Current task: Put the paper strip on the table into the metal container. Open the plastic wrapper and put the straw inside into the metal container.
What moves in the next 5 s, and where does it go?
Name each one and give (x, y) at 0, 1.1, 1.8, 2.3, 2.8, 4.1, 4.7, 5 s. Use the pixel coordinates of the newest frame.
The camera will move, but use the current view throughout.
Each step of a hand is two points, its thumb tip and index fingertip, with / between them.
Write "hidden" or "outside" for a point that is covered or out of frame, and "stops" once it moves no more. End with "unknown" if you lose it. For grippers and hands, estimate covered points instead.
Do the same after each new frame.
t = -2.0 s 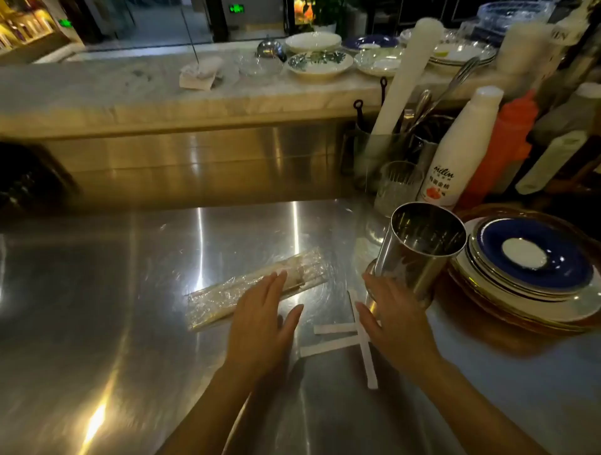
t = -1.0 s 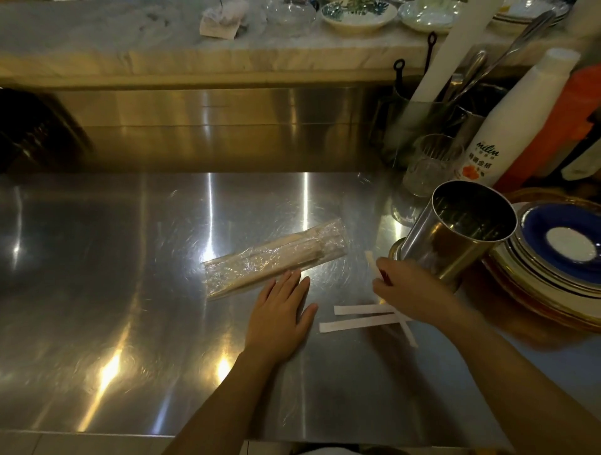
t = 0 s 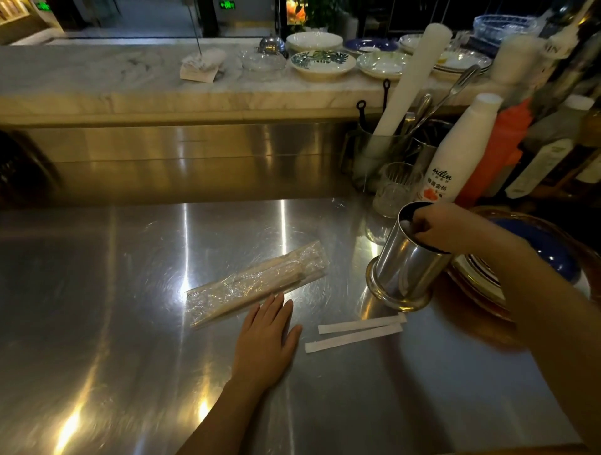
white paper strip: (362, 325) (362, 316) (349, 348) (351, 282) (473, 167) hidden hidden hidden
white paper strip: (354, 338) (354, 338) (349, 344) (361, 285) (476, 186) hidden hidden hidden
clear plastic wrapper: (256, 283) (256, 283) (256, 283) (256, 283) (256, 283) (254, 284) (272, 302) (271, 311)
bundle of paper-wrapped straws: (254, 285) (254, 285) (254, 285) (254, 285) (254, 285) (255, 286) (273, 304) (271, 313)
left hand: (299, 322)/(291, 297) (299, 322)/(291, 299) (298, 323)/(291, 298) (299, 322)/(292, 296) (298, 326)/(291, 302) (231, 288)/(225, 265) (251, 308)/(249, 281) (248, 322)/(253, 308)
right hand: (412, 232)/(415, 229) (342, 315)/(338, 305) (330, 350)/(318, 328) (338, 271)/(347, 279) (465, 163)/(463, 175) (272, 268)/(268, 247) (273, 279)/(275, 262) (281, 285)/(281, 266)

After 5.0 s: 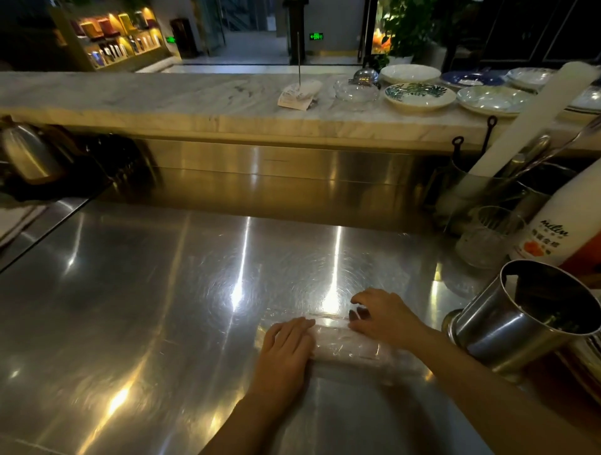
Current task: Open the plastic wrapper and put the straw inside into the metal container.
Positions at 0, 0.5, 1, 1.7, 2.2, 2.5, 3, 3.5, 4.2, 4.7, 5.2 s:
clear plastic wrapper: (329, 343) (325, 344) (333, 336) (341, 304) (342, 278) (346, 274) (356, 270) (370, 279) (391, 260) (364, 241) (382, 220)
bundle of paper-wrapped straws: (329, 345) (323, 351) (333, 351) (349, 356) (342, 353) (343, 360) (350, 360) (357, 372) (375, 343) (382, 344) (433, 323)
left hand: (307, 351)/(314, 337) (328, 380)/(322, 340) (335, 379)/(339, 340) (352, 366)/(349, 355) (356, 365)/(352, 348) (354, 370)/(348, 355) (363, 332)/(362, 307) (424, 201)/(425, 162) (391, 162)/(386, 162) (491, 154)/(491, 115) (423, 69)/(423, 10)
right hand: (345, 319)/(347, 298) (333, 323)/(344, 325) (332, 315)/(346, 308) (355, 259)/(377, 263) (372, 223)/(390, 233) (386, 206)/(399, 217) (396, 209)/(409, 219) (394, 212)/(420, 222) (462, 225)/(463, 214) (441, 202)/(437, 199) (441, 219)/(438, 220)

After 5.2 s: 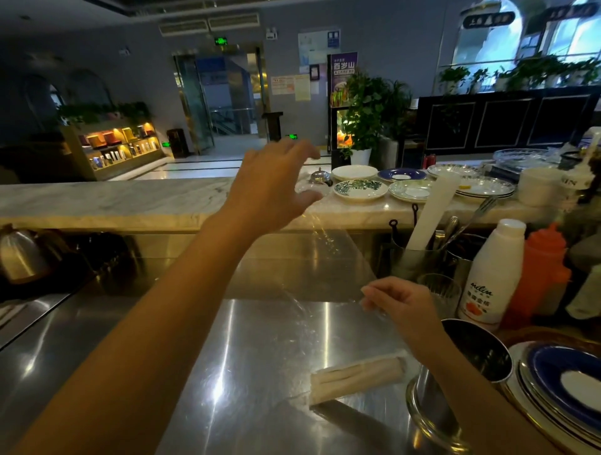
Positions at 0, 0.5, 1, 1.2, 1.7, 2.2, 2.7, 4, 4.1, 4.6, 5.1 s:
clear plastic wrapper: (315, 296) (274, 315) (272, 290) (267, 305) (263, 354) (271, 352) (266, 346) (274, 343) (271, 349) (278, 342) (328, 244)
bundle of paper-wrapped straws: (357, 379) (350, 367) (341, 333) (356, 337) (354, 367) (339, 364) (321, 375) (319, 401) (316, 401) (323, 393) (357, 320)
left hand: (324, 194)/(319, 161) (350, 258)/(347, 255) (309, 223)/(303, 223) (279, 231)/(281, 233) (255, 286)/(261, 287) (329, 308)/(333, 291) (323, 294)/(322, 291) (308, 295)/(306, 296) (307, 302)/(308, 303) (332, 291)/(330, 297) (360, 182)/(360, 191)
right hand: (365, 290)/(361, 292) (350, 285)/(345, 286) (378, 295)/(375, 295) (383, 282)/(380, 281) (367, 303)/(364, 300) (341, 298)/(338, 293) (358, 297)/(352, 295) (386, 313)/(384, 314) (380, 321)/(379, 322) (378, 324)/(377, 322) (424, 317)/(420, 312)

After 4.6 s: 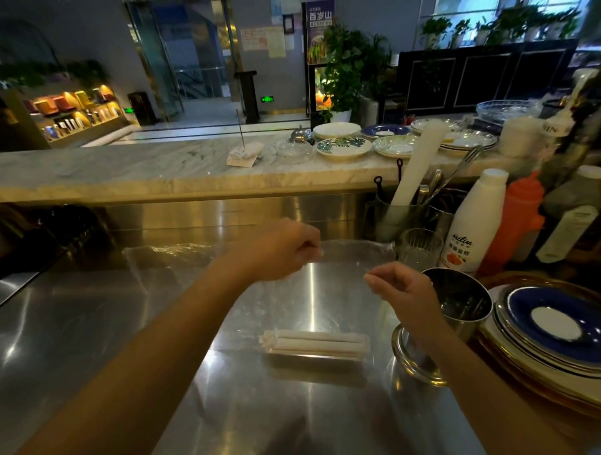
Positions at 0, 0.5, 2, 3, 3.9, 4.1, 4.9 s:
clear plastic wrapper: (268, 300) (315, 196) outside outside (557, 188) (551, 196) (496, 193)
bundle of paper-wrapped straws: (316, 344) (349, 272) outside outside (542, 300) (541, 302) (520, 293)
left hand: (320, 247)/(319, 252) (349, 124)/(349, 134) outside outside (541, 90)/(543, 98) (550, 119)/(545, 118) (456, 183)/(462, 179)
right hand: (366, 277)/(365, 274) (412, 265)/(408, 261) outside outside outside outside outside

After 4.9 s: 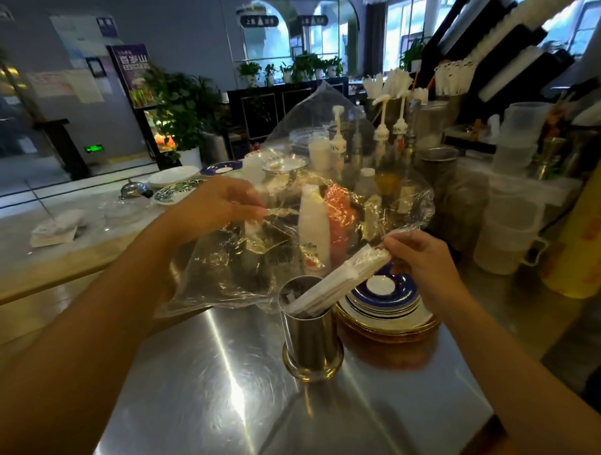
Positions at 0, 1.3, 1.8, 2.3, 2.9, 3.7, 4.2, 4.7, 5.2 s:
clear plastic wrapper: (300, 211) (254, 201) (262, 203) (247, 206) (248, 178) (201, 236) (120, 308) (123, 372) (141, 385)
bundle of paper-wrapped straws: (338, 281) (308, 271) (319, 291) (303, 299) stops
left hand: (269, 212)/(272, 207) (199, 226)/(202, 225) (221, 242)/(222, 242) (199, 243)/(202, 243) (189, 197)/(191, 198) (119, 252)/(124, 258) (29, 355)/(36, 356) (20, 418)/(21, 426) (45, 437)/(52, 439)
right hand: (386, 240)/(382, 236) (318, 211)/(317, 210) (326, 198)/(326, 201) (321, 220)/(319, 215) (335, 175)/(334, 175) (286, 212)/(288, 219) (220, 266)/(220, 275) (212, 324)/(208, 326) (219, 336)/(218, 338)

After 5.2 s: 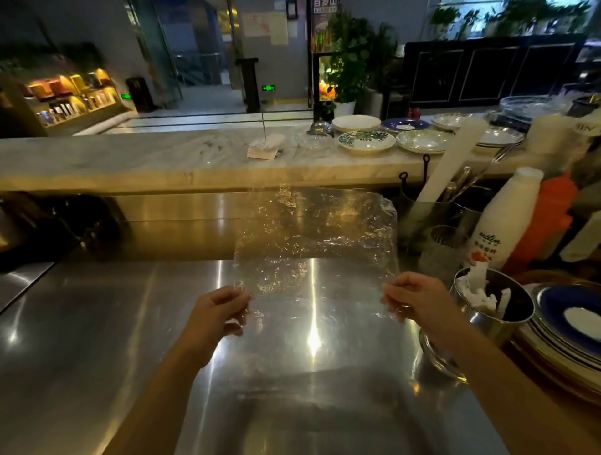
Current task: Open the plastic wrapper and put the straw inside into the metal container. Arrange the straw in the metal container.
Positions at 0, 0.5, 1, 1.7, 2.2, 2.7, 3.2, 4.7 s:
clear plastic wrapper: (317, 296) (322, 360) (333, 348) stops
bundle of paper-wrapped straws: (480, 292) (480, 292) (480, 292) (477, 291) (481, 301) (481, 299) (466, 293) (477, 293)
left hand: (251, 297)/(253, 301) (265, 350)/(259, 358) (275, 328)/(267, 321) (470, 287)/(469, 280) (490, 290)/(493, 254) (490, 288)/(494, 291) (482, 302)/(473, 274) (268, 352)/(252, 341)
right hand: (384, 288)/(383, 289) (376, 330)/(379, 334) (376, 326)/(383, 315) (510, 277)/(510, 265) (505, 307)/(496, 296) (500, 297)/(489, 295) (486, 297)/(485, 291) (380, 341)/(395, 328)

